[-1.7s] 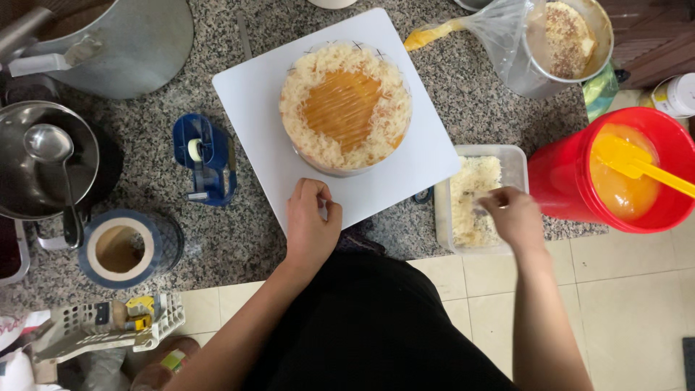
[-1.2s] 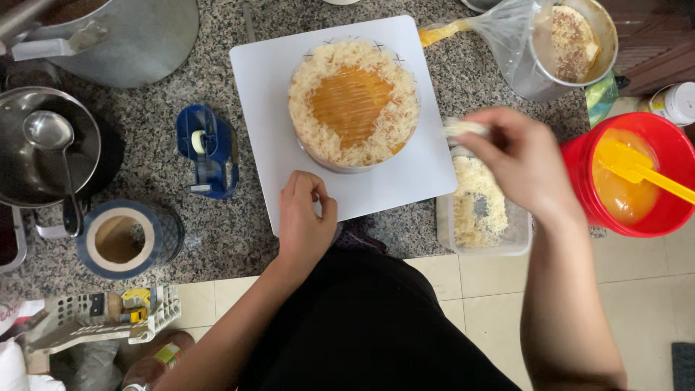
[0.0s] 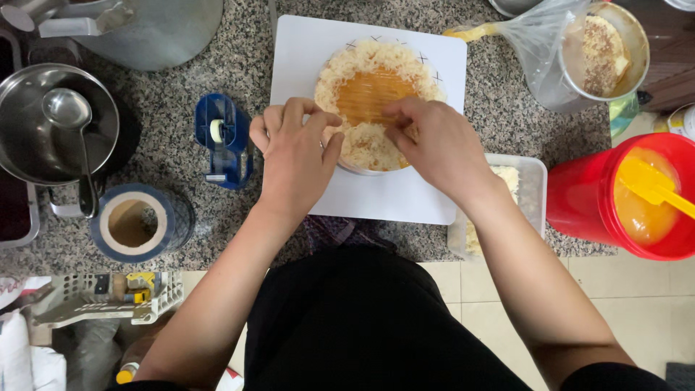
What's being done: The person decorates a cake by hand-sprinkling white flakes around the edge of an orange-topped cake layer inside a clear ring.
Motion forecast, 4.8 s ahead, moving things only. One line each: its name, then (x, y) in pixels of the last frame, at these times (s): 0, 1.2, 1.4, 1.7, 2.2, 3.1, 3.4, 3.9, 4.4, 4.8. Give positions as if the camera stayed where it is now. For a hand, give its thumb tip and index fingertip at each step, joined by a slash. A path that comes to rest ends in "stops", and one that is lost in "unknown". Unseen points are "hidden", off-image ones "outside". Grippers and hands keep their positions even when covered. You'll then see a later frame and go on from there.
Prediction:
round cake on white square board: (375, 111) (375, 111) (375, 111) (368, 114) (367, 111) (360, 110) (360, 110) (378, 104) (379, 102) (374, 105)
left hand: (339, 138)/(337, 125) (355, 110)/(356, 104) (320, 123)/(320, 96) (284, 164)/(274, 145) (308, 192)/(302, 170) (344, 142)/(340, 135) (355, 157)/(364, 143) (398, 229)/(409, 218) (402, 223)/(413, 214) (401, 222)/(412, 213)
right hand: (392, 133)/(390, 114) (385, 125)/(394, 119) (392, 129)/(391, 114) (389, 131)/(391, 116) (356, 147)/(362, 135) (366, 155)/(373, 146) (474, 120)/(477, 112) (490, 216)/(497, 212) (476, 218)/(485, 215) (471, 212)/(478, 211)

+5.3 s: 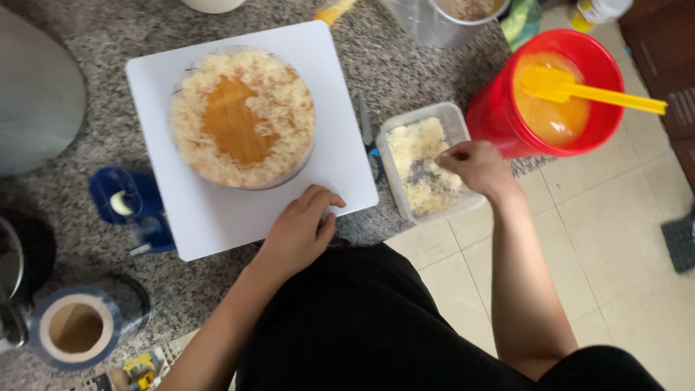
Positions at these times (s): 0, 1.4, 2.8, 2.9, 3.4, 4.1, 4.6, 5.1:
round cake on white square board: (245, 124) (230, 134) (230, 134) (230, 134) (230, 134) (230, 134) (230, 134) (247, 128)
left hand: (332, 218)/(339, 206) (235, 159)/(229, 157) (237, 169)/(230, 169) (235, 171)/(224, 168) (243, 166)/(238, 164) (238, 156)/(231, 150) (231, 166)/(234, 149) (226, 224)/(208, 227)
right hand: (442, 163)/(450, 161) (263, 134)/(263, 124) (265, 144)/(270, 136) (277, 132)/(282, 126) (272, 133)/(274, 127) (276, 131)/(271, 121) (286, 121)/(285, 113) (429, 149)/(436, 141)

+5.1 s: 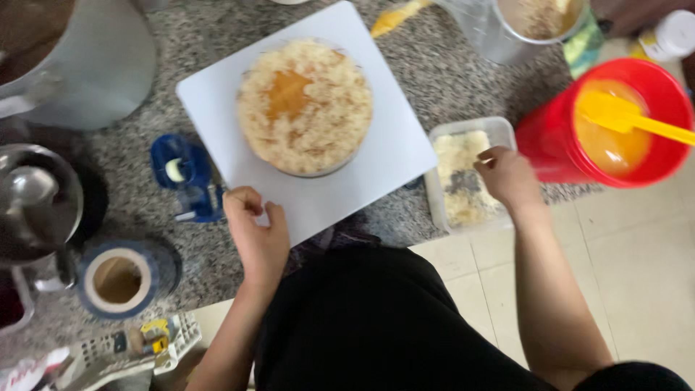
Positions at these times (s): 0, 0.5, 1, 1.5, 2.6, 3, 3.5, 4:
round cake on white square board: (306, 113) (302, 111) (305, 114) (307, 118) (310, 128) stops
left hand: (272, 203)/(258, 203) (333, 218)/(323, 206) (340, 216)/(335, 201) (368, 219)/(372, 206) (281, 165)/(274, 154) (300, 167)/(295, 155) (304, 163)/(301, 158) (297, 153)/(295, 147)
right hand: (474, 160)/(482, 154) (451, 202)/(458, 197) (461, 195)/(468, 189) (455, 201)/(463, 188) (331, 148)/(325, 124) (320, 149)/(316, 126) (324, 148)/(315, 126) (308, 154)/(315, 142)

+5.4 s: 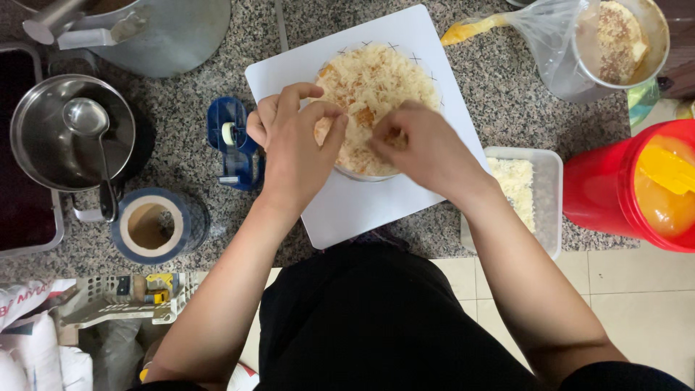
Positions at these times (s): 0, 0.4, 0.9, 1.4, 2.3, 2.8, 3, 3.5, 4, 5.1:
left hand: (345, 124)/(340, 118) (348, 122)/(345, 113) (353, 140)/(355, 130) (373, 152)/(378, 114) (446, 220)/(474, 208) (443, 221)/(468, 211) (437, 223)/(463, 211) (407, 183)/(407, 158) (378, 163)/(376, 154) (389, 108)/(383, 101)
right hand: (367, 150)/(375, 143) (374, 115)/(382, 101) (400, 114)/(396, 102) (531, 167)/(537, 156) (495, 214)/(498, 209) (498, 234)/(502, 226) (510, 228)/(516, 221) (513, 169)/(509, 155) (415, 135)/(416, 128) (419, 110)/(418, 106)

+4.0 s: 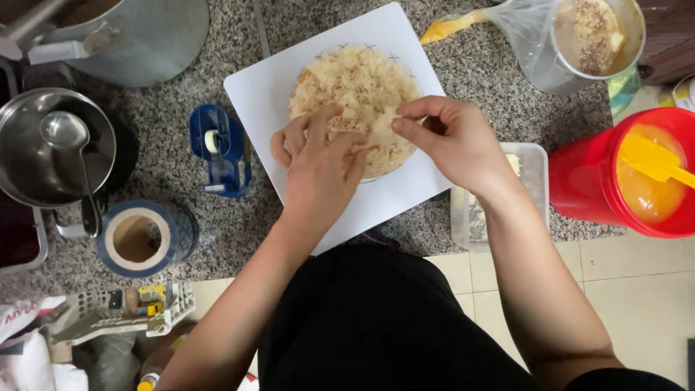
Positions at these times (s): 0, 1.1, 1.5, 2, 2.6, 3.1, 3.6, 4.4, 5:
left hand: (363, 157)/(360, 147) (371, 101)/(365, 94) (345, 73)/(345, 66) (315, 69)/(309, 63) (323, 71)/(320, 53) (309, 89)/(309, 83) (317, 98)/(313, 95) (310, 97)/(303, 84) (302, 81)/(309, 66)
right hand: (398, 128)/(400, 121) (402, 103)/(401, 100) (396, 69)/(394, 67) (373, 57)/(378, 61) (348, 62)/(356, 64) (352, 74)/(356, 62) (332, 85)/(337, 82) (320, 86)/(323, 80) (338, 104)/(338, 97)

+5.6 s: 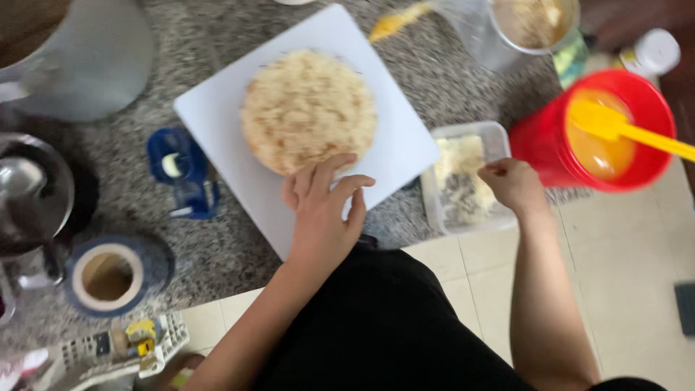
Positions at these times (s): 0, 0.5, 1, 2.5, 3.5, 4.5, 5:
round cake on white square board: (308, 118) (308, 118) (308, 118) (308, 118) (308, 118) (307, 127) (321, 132)
left hand: (358, 197)/(368, 187) (383, 201)/(394, 190) (385, 203)/(395, 192) (265, 95)/(260, 93) (276, 75)/(274, 70) (338, 231)/(342, 221) (347, 254)/(359, 229)
right hand: (483, 171)/(492, 167) (448, 198)/(457, 192) (439, 206)/(443, 201) (287, 78)/(287, 64) (326, 75)/(328, 61) (462, 198)/(467, 194) (444, 210)/(450, 201)

